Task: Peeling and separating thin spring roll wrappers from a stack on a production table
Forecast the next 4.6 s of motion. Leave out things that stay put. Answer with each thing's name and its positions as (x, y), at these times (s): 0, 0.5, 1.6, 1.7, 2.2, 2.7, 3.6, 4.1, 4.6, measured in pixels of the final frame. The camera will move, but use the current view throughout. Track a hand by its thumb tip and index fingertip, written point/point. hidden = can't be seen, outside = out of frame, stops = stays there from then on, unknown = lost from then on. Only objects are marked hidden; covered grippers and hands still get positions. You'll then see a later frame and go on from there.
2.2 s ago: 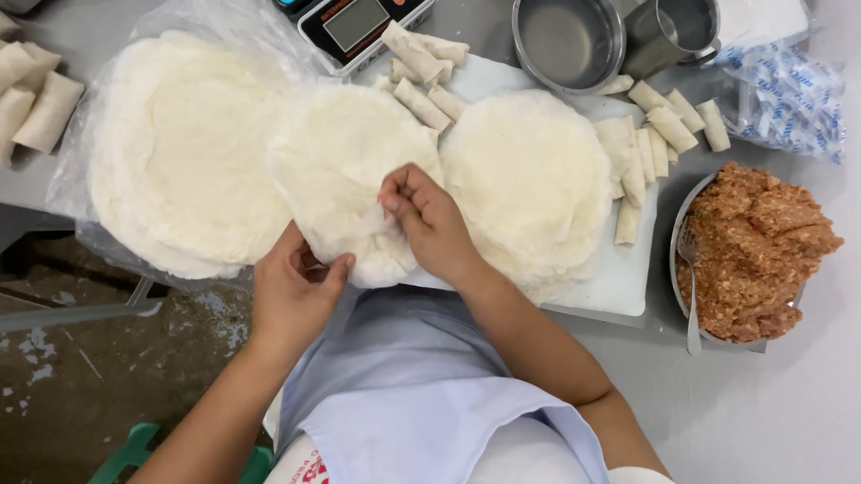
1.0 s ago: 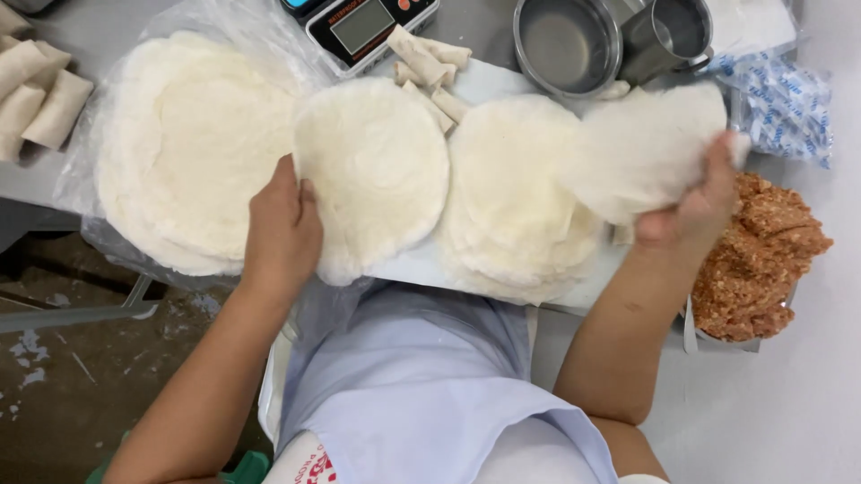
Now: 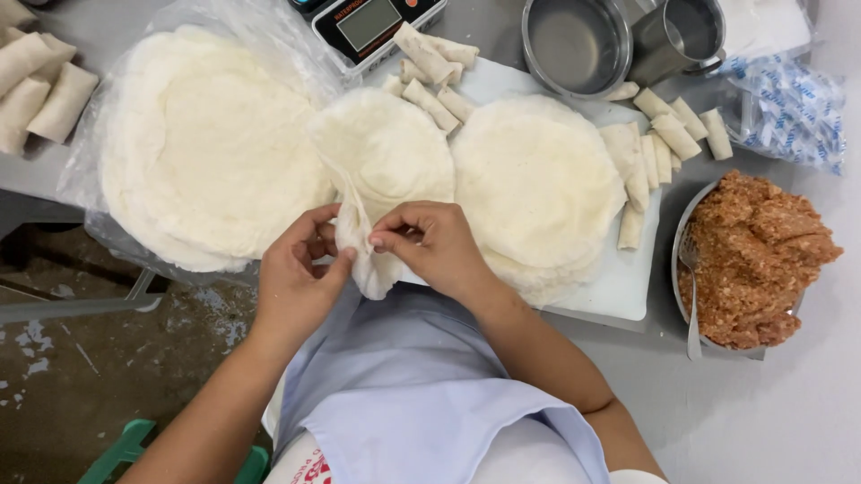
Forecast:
bunch of thin round wrappers: (383, 175) (382, 197) (380, 198) (379, 199) (398, 171) (361, 154) (367, 153) (370, 159) (379, 185)
single thin round wrapper: hidden hidden hidden hidden (561, 187) (596, 189) (543, 182) stops
left hand: (355, 254)/(346, 210) (330, 235)/(327, 203) (329, 241)/(329, 208) (348, 234)/(340, 192) (317, 192)/(355, 197) (330, 224)/(323, 214) (343, 218)/(330, 179) (355, 217)/(332, 172) (304, 193)/(320, 196)
right hand: (369, 239)/(373, 236) (365, 214)/(370, 211) (379, 206)/(388, 209) (367, 231)/(360, 215) (580, 161)/(605, 161) (634, 162)/(665, 128) (333, 232)/(355, 195) (357, 197)/(361, 198) (456, 156)/(463, 157)

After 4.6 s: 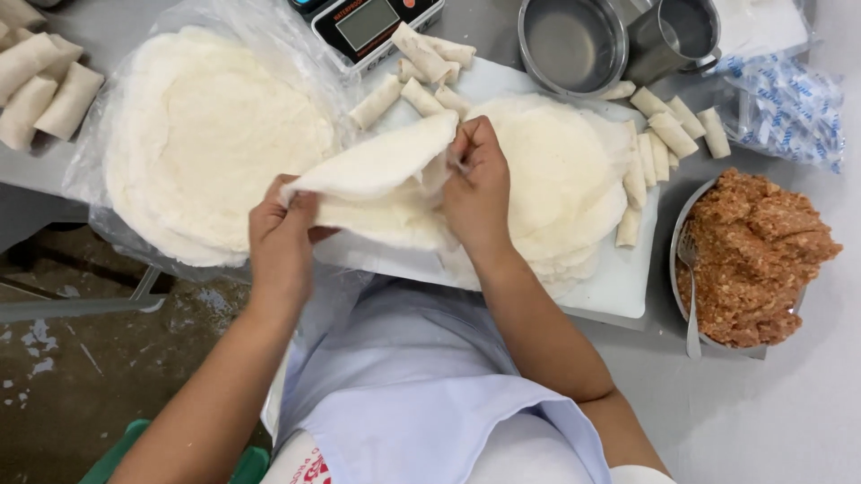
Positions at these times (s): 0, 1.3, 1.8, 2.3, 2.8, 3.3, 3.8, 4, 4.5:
bunch of thin round wrappers: (377, 181) (403, 186) (404, 170) (395, 162) (379, 155) (383, 155) (381, 165) (385, 178) (396, 220)
single thin round wrapper: hidden hidden hidden (707, 169) (536, 181) stops
left hand: (303, 189)/(320, 193) (348, 236)/(354, 179) (344, 180)/(362, 186) (329, 169)/(326, 165) (317, 218)/(339, 209) (362, 231)/(350, 210) (368, 249)/(361, 210) (352, 251)/(358, 201) (329, 256)/(350, 209)
right hand: (453, 153)/(460, 154) (431, 178)/(431, 187) (458, 165)/(470, 153) (742, 161)/(761, 166) (384, 262)/(407, 209) (395, 219)/(393, 219) (377, 230)/(395, 206) (407, 211)/(396, 195) (441, 199)/(447, 189)

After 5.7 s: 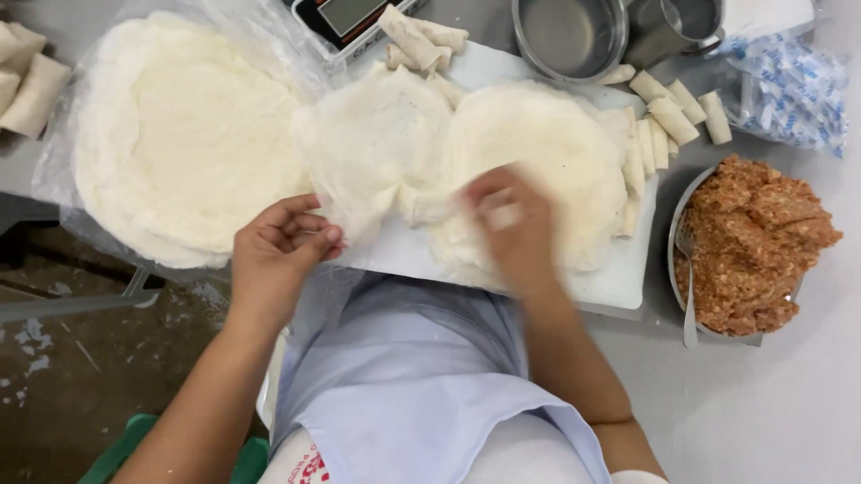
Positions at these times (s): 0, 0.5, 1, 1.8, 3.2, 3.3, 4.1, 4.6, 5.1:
bunch of thin round wrappers: (374, 155) (385, 164) (386, 216) (354, 188) (524, 174) (524, 174) hidden hidden hidden
bunch of thin round wrappers: hidden hidden hidden hidden (200, 128) (200, 128) (389, 42) (328, 135) (655, 78)
left hand: (336, 233)/(322, 200) (342, 246)/(346, 194) (340, 238)/(350, 206) (317, 140)/(337, 130) (105, 216)/(81, 205) (127, 220)/(67, 194) (192, 194)/(169, 146) (220, 167)/(236, 153) (188, 130)/(120, 69)
right hand: (457, 195)/(467, 192) (400, 211)/(412, 216) (435, 187)/(445, 188) (542, 153)/(553, 107) (282, 265)/(269, 219) (259, 260)/(211, 206) outside (456, 82)/(448, 104) (728, 38)/outside

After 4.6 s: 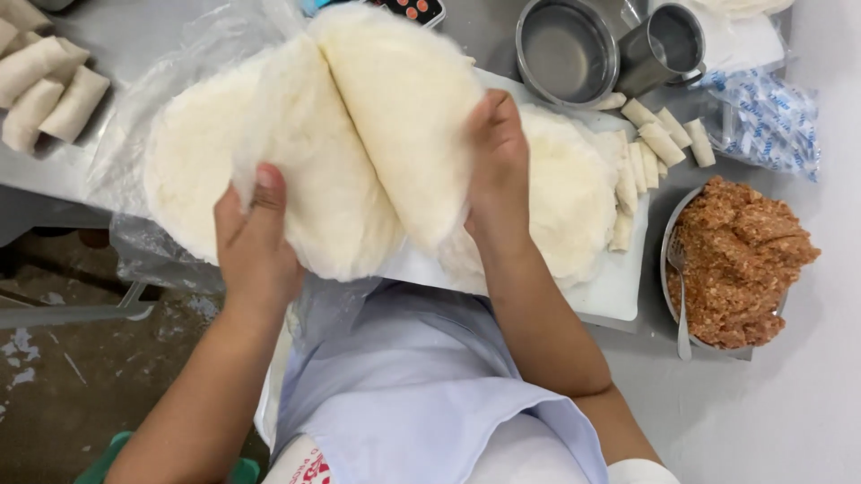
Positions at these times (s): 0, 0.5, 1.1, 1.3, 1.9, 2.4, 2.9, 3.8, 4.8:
bunch of thin round wrappers: (363, 141) (659, 100) (330, 151) (332, 158) (356, 140) (321, 156) (342, 136) (399, 167) (406, 178)
single thin round wrapper: hidden hidden hidden hidden hidden hidden (579, 98) (538, 187) (538, 187)
left hand: (262, 167)/(270, 158) (232, 134)/(178, 76) (266, 215)/(266, 201) (282, 221)/(265, 197) (252, 232)/(280, 162) (308, 198)/(312, 168) (283, 172)/(282, 147) (341, 222)/(336, 201) (377, 245)/(354, 196)
right hand: (481, 98)/(471, 118) (722, 68)/(715, 30) (283, 267)/(302, 223) (317, 217)/(317, 214) (375, 183)/(509, 107) (309, 173)/(334, 88) (643, 76)/(673, 88) (342, 229)/(354, 207) (377, 227)/(368, 212)

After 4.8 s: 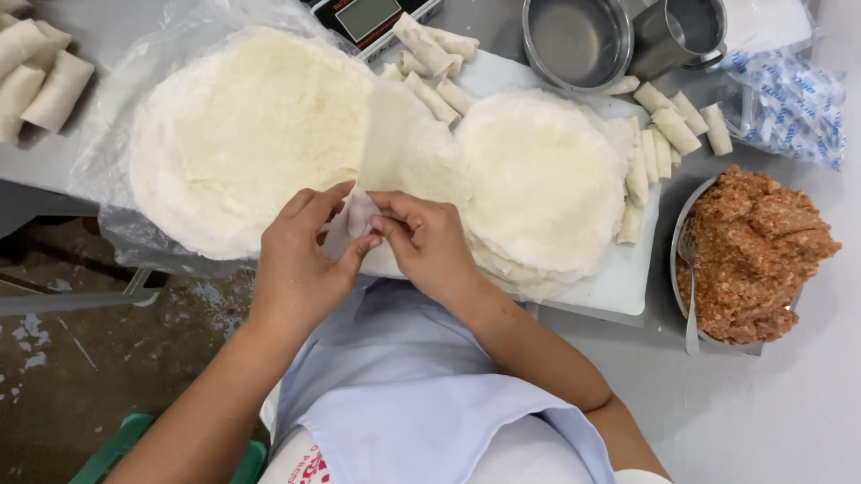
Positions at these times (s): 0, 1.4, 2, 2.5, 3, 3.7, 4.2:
bunch of thin round wrappers: (404, 168) (377, 174) (357, 145) (359, 165) (366, 218) (455, 287) (545, 181)
single thin round wrapper: hidden hidden (648, 155) (542, 177) (542, 177) (542, 177) hidden
left hand: (374, 237)/(350, 187) (328, 170)/(349, 179) (311, 104)/(303, 126) (354, 233)/(336, 196) (344, 228)/(336, 177) (447, 252)/(478, 249) (237, 198)/(267, 163)
right hand: (374, 219)/(364, 203) (401, 156)/(425, 134) (672, 159)/(660, 119) (366, 276)/(393, 193) (362, 240)/(381, 189) (498, 265)/(496, 145) (406, 199)/(434, 179)

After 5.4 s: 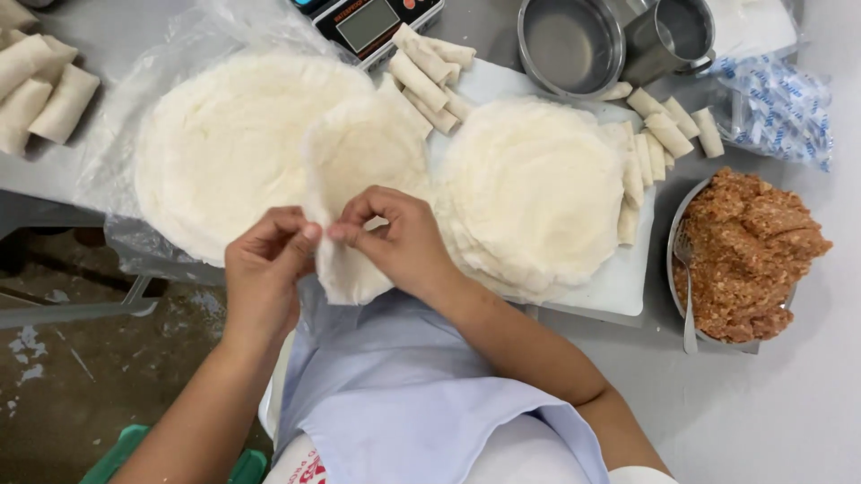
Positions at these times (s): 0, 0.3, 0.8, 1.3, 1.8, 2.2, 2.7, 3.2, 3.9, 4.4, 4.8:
bunch of thin round wrappers: (363, 188) (371, 190) (365, 203) (366, 203) (364, 236) (379, 255) (747, 200) (354, 160) (367, 180) (378, 198) (370, 219)
left hand: (316, 224)/(310, 229) (327, 233)/(321, 233) (318, 238)/(313, 248) (308, 243)/(306, 201) (310, 246)/(324, 197) (334, 226)/(325, 200) (220, 127)/(193, 111) (290, 224)/(317, 208) (326, 227)/(309, 207) (315, 236)/(306, 215) (318, 243)/(340, 190)
right hand: (334, 231)/(350, 232) (355, 221)/(369, 228) (383, 199)/(381, 203) (378, 214)/(369, 197) (396, 221)/(380, 195) (407, 203)/(419, 183) (841, 195)/(838, 179) (380, 239)/(378, 232) (327, 234)/(338, 227) (366, 213)/(369, 210) (361, 228)/(331, 216)

